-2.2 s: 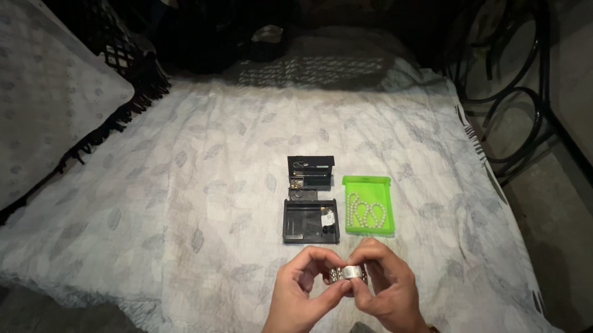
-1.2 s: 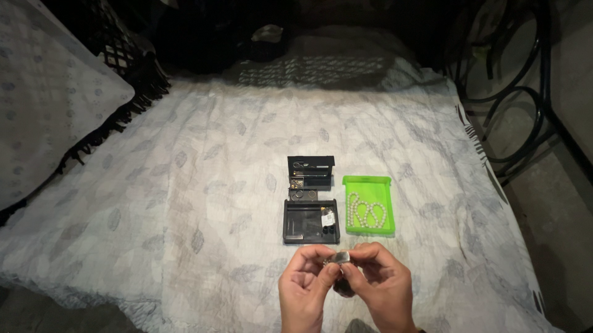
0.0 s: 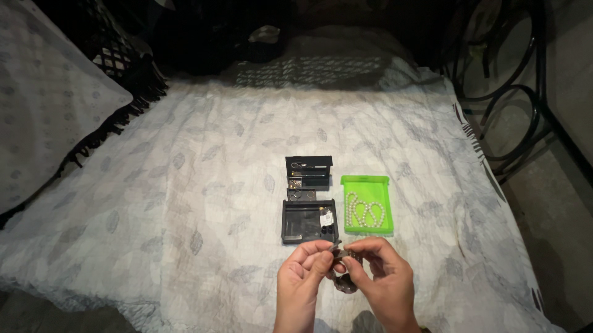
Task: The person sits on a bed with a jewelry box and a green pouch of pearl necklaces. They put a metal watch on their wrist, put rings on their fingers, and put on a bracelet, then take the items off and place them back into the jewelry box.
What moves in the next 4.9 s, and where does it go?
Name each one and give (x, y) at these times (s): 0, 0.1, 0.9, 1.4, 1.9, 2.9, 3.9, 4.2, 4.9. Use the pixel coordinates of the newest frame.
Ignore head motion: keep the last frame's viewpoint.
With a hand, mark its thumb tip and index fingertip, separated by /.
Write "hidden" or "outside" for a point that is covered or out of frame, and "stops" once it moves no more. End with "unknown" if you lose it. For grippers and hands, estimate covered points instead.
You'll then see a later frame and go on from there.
metal watch with gold dial: (345, 270) (346, 270) (351, 264) (353, 258) (345, 247) (345, 240) (344, 241) (346, 244) (349, 248)
left hand: (326, 254)/(331, 247) (327, 253)/(332, 247) (327, 253)/(329, 247) (329, 254)/(327, 247) (323, 248)/(311, 206) (338, 254)/(330, 224) (334, 251)/(335, 249) (339, 253)/(344, 245) (347, 259)/(344, 252)
right hand: (348, 263)/(352, 248) (349, 261)/(352, 247) (369, 247)/(371, 237) (379, 238)/(383, 226) (366, 244)/(363, 235) (352, 253)/(348, 251) (350, 259)/(348, 255) (347, 264)/(349, 260) (362, 254)/(358, 248)

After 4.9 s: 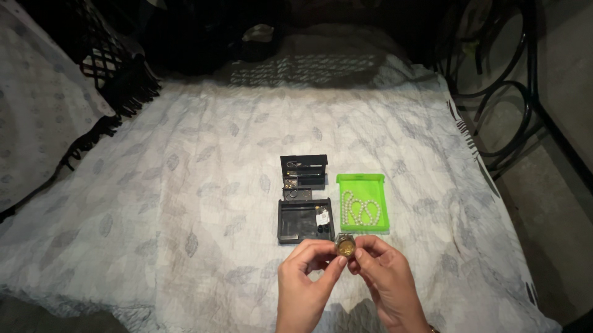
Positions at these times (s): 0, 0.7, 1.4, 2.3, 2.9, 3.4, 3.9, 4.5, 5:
metal watch with gold dial: (346, 247) (345, 254) (342, 253) (326, 236) (310, 251) (323, 249) (313, 253) (314, 245) (317, 248)
left hand: (343, 258)/(340, 251) (342, 262)/(341, 258) (345, 265)/(341, 265) (321, 247)/(331, 247) (288, 228)/(288, 252) (322, 254)/(340, 227) (319, 226)/(325, 203) (322, 214)/(325, 202) (304, 211)/(333, 212)
right hand: (358, 252)/(355, 247) (353, 258)/(351, 259) (352, 253)/(349, 254) (331, 262)/(332, 238) (322, 283)/(325, 272) (334, 266)/(328, 245) (331, 269)/(324, 259) (328, 261)/(325, 254) (331, 259)/(330, 257)

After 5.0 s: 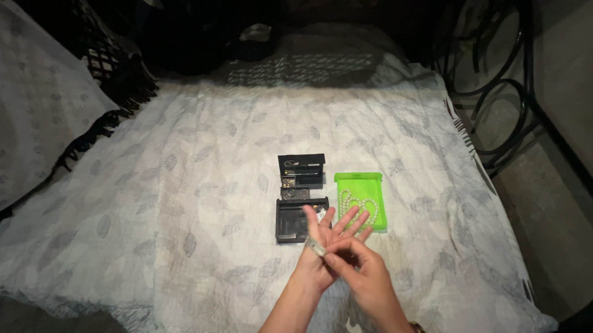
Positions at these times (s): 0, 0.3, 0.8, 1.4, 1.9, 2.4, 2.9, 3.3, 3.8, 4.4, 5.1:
metal watch with gold dial: (315, 247) (310, 251) (303, 261) (312, 257) (327, 271) (328, 274) (307, 244) (298, 247) (292, 247) (295, 256) (296, 260)
left hand: (302, 210)/(331, 211) (316, 209)/(326, 197) (293, 204)/(327, 196) (378, 245)/(378, 224) (384, 255)/(390, 246) (387, 259)/(398, 253) (347, 196)/(360, 190) (321, 190)/(338, 179) (312, 189)/(328, 177) (306, 191)/(318, 174) (287, 182)/(312, 161)
right hand: (329, 258)/(328, 256) (326, 263)/(325, 261) (323, 271)/(322, 267) (329, 285)/(323, 258) (352, 283)/(314, 250) (339, 293)/(312, 259) (329, 258)/(317, 252) (324, 264)/(318, 262) (318, 268)/(314, 259) (315, 269)/(310, 267) (318, 267)/(325, 275)

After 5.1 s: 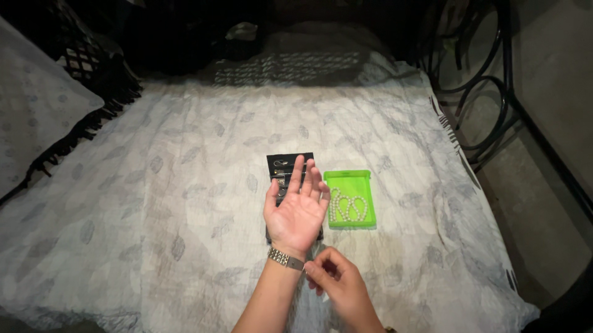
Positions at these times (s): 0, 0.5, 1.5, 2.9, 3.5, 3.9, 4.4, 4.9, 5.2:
left hand: (275, 181)/(300, 160) (282, 180)/(302, 161) (323, 192)/(333, 174) (293, 188)/(306, 171) (288, 189)/(301, 172) (284, 193)/(297, 178) (313, 196)/(315, 181) (337, 205)/(337, 190) (310, 194)/(319, 184)
right hand: (309, 266)/(316, 274) (316, 265)/(320, 260) (314, 272)/(320, 266) (309, 274)/(311, 260) (306, 277)/(309, 260) (304, 275)/(311, 257) (304, 276)/(309, 258) (307, 275)/(315, 256) (308, 272)/(305, 259)

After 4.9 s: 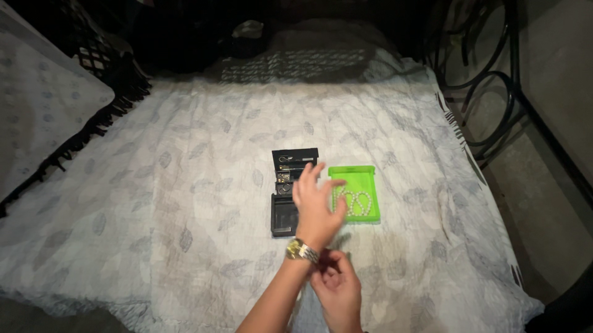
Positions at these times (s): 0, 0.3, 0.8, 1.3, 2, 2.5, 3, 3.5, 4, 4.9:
metal watch with gold dial: (300, 251) (292, 251) (290, 259) (289, 261) (296, 253) (294, 248) (299, 246) (302, 249) (309, 251) (296, 248)
left hand: (341, 200)/(342, 185) (315, 189)/(324, 180) (309, 201)/(321, 191) (317, 200)/(327, 194) (323, 204)/(334, 196) (322, 200)/(333, 190) (312, 194)/(316, 183) (335, 189)/(340, 178) (358, 216)/(369, 204) (342, 185)/(349, 176)
right hand: (311, 268)/(319, 250) (312, 265)/(310, 252) (307, 270)/(308, 267) (304, 275)/(304, 275) (308, 259)/(315, 260) (306, 257)/(310, 257) (306, 256)/(314, 243) (318, 267)/(325, 252) (330, 262)/(310, 250) (311, 247)/(301, 241)

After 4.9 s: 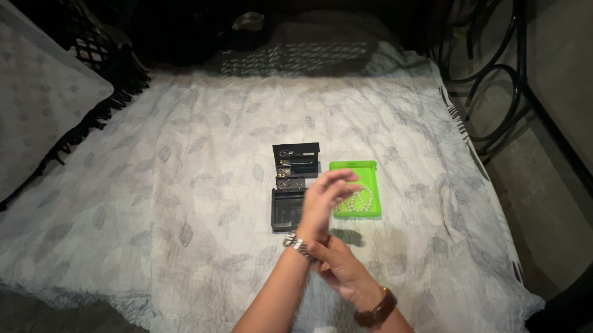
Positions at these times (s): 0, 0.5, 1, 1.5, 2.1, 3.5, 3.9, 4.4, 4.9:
metal watch with gold dial: (296, 243) (316, 300) (322, 302) (307, 291) (276, 245) (271, 221) (262, 258) (264, 297) (267, 304)
small metal ring: (286, 183) (286, 183) (286, 183) (286, 183) (286, 183) hidden (304, 192) (320, 223) (325, 225)
left hand: (343, 180)/(350, 171) (389, 248)/(351, 221) (380, 250)/(360, 221) (376, 246)/(370, 229) (300, 205)/(301, 203) (285, 187)/(283, 191) (296, 197)/(302, 196) (310, 224)/(321, 228) (316, 230)/(326, 231)
right hand: (311, 243)/(301, 236) (360, 177)/(348, 169) (348, 176)/(341, 169) (351, 178)/(339, 173) (331, 220)/(327, 216) (334, 228)/(329, 224) (328, 227)/(328, 217) (323, 238)/(326, 216) (325, 238)/(330, 221)

